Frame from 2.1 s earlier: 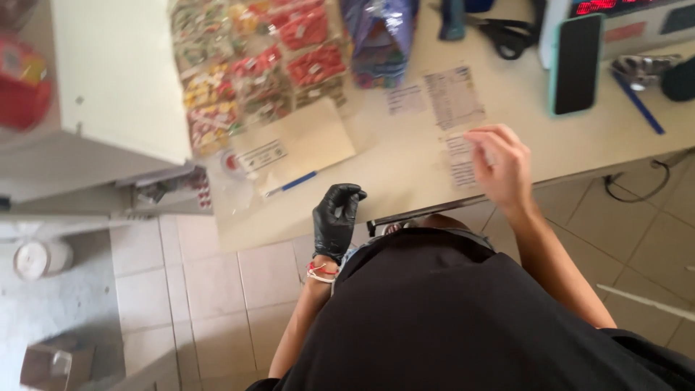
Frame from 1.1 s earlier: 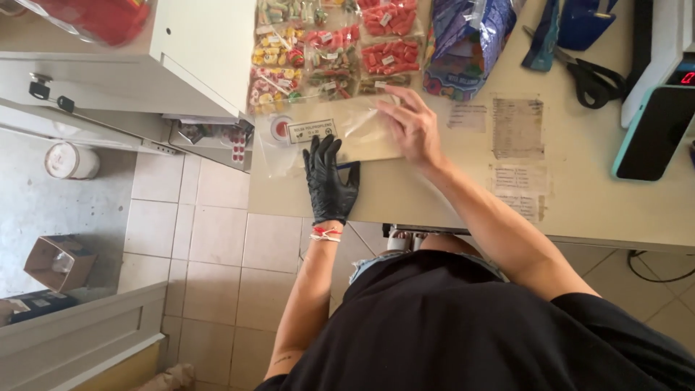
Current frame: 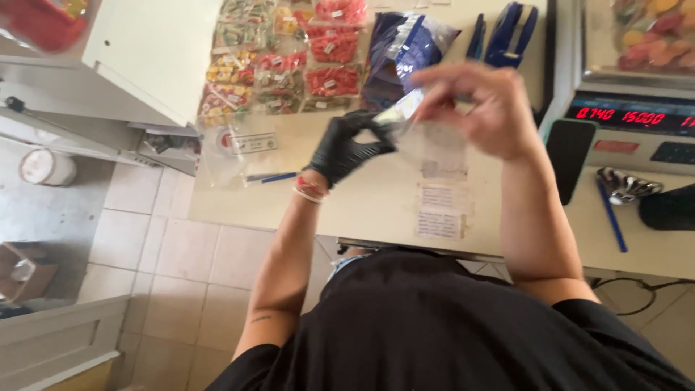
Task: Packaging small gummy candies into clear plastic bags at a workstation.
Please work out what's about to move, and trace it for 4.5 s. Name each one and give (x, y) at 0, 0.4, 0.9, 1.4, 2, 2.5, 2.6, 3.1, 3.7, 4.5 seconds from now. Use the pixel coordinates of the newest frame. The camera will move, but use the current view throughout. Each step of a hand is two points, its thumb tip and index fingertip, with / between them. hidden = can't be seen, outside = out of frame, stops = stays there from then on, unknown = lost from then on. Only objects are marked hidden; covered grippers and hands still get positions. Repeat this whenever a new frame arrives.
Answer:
small clear plastic bag: (418, 122) (423, 91) (408, 99) (411, 123) (400, 137) (393, 123) (393, 116) (399, 121) (397, 122) (390, 126)
left hand: (394, 149)/(387, 126) (369, 133)/(368, 117) (397, 125)/(370, 66) (400, 130)/(398, 111) (407, 143)/(395, 142) (369, 124)/(374, 115) (375, 120)/(379, 110) (387, 121)/(377, 108) (381, 111)/(378, 116) (397, 149)/(392, 140)
right hand: (419, 108)/(414, 79) (460, 73)/(464, 50) (411, 84)/(422, 64) (422, 103)/(426, 104) (379, 138)/(410, 139) (415, 115)/(419, 124) (414, 116)/(408, 126) (418, 138)/(412, 131) (398, 125)/(415, 135) (407, 130)/(406, 137)

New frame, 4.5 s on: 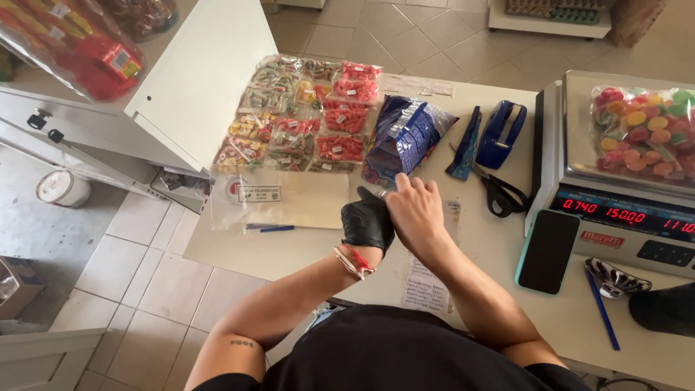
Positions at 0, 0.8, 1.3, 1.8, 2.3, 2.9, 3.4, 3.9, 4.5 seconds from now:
small clear plastic bag: (386, 199) (400, 205) (403, 189) (461, 197) (450, 202) (447, 184) (442, 188) (438, 184) (426, 184)
left hand: (390, 221)/(387, 211) (378, 203)/(377, 195) (388, 186)/(401, 180) (395, 163)/(400, 145) (418, 128)/(401, 105) (399, 136)/(385, 126) (379, 149)/(369, 147) (349, 171)/(342, 173) (425, 176)/(421, 155)
right hand: (400, 205)/(399, 210) (418, 220)/(410, 220) (416, 193)/(397, 169) (491, 202)/(461, 179) (485, 197)/(452, 182) (477, 185)/(455, 173) (467, 182)/(448, 172) (463, 182)/(447, 169) (435, 189)/(428, 165)

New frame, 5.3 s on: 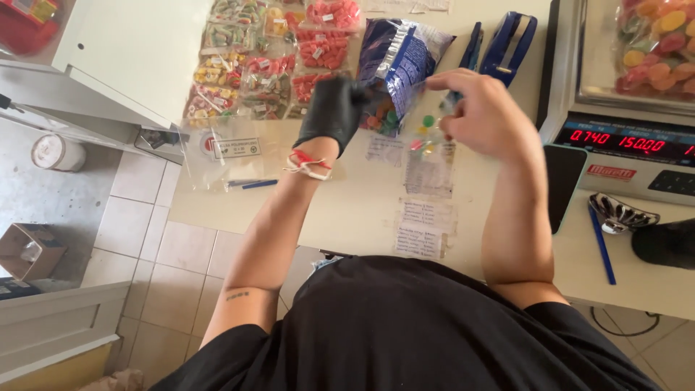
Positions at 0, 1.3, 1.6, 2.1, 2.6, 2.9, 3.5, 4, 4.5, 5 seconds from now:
small clear plastic bag: (426, 128) (426, 137) (430, 132) (435, 122) (435, 118) (435, 119) (431, 119) (432, 123) (437, 122) (440, 128)
left hand: (362, 104)/(374, 102) (430, 121)/(438, 107) (426, 111)/(428, 107) (368, 113)/(381, 105) (401, 95)/(389, 79) (389, 91)/(385, 76) (384, 86)/(383, 80) (413, 105)/(416, 87) (423, 93)/(448, 93) (439, 78)/(440, 68)
right hand: (451, 121)/(426, 85) (434, 121)/(412, 91) (434, 127)/(412, 92) (459, 116)/(434, 79) (465, 115)/(436, 79) (466, 115)/(437, 79) (455, 114)/(430, 80) (447, 122)/(421, 85) (459, 118)/(434, 83) (448, 124)/(455, 119)

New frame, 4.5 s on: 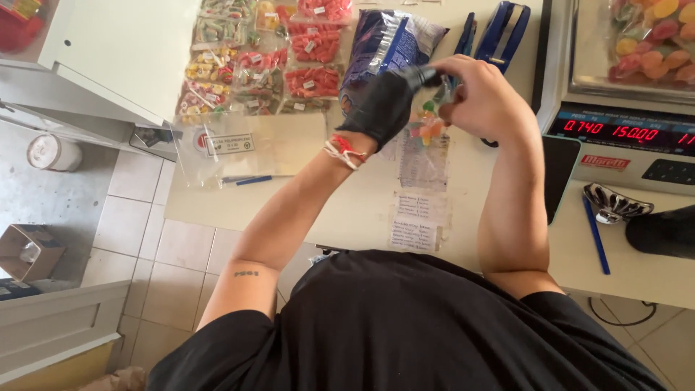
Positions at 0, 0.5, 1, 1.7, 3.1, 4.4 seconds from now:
small clear plastic bag: (428, 117) (431, 123) (433, 108) (425, 152) (436, 173) (436, 173)
left hand: (413, 89)/(438, 88) (429, 74)/(430, 63) (435, 42)/(426, 46) (420, 203)/(423, 193) (423, 147)/(416, 146) (423, 153)/(416, 152)
right hand: (449, 113)/(423, 78) (439, 119)/(446, 115) (482, 87)/(495, 94) (452, 203)/(449, 200) (466, 171)/(468, 165) (486, 86)/(478, 91)

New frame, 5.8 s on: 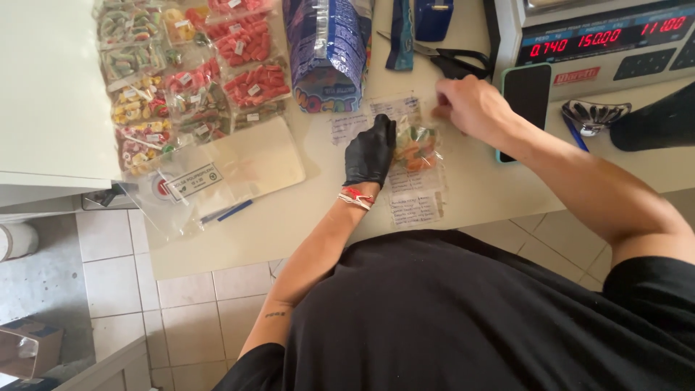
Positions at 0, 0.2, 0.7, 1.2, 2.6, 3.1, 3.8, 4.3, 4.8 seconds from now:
small clear plastic bag: (416, 148) (411, 148) (411, 148) (411, 148) (412, 151) (414, 152) (416, 116) (426, 114) (428, 119)
left hand: (393, 124)/(384, 125) (384, 120)/(377, 122) (389, 130)/(372, 118) (384, 115)/(375, 125) (383, 138)/(373, 128) (379, 134)/(371, 128) (411, 114)/(410, 83) (421, 125)/(404, 89) (415, 116)/(405, 103)
right hand: (437, 110)/(446, 110) (451, 73)/(454, 74) outside/(437, 5) (432, 35)/(429, 44) (404, 128)/(420, 125) (417, 106)/(421, 93) (431, 126)/(428, 107) (433, 99)/(434, 96) (438, 97)/(437, 98)

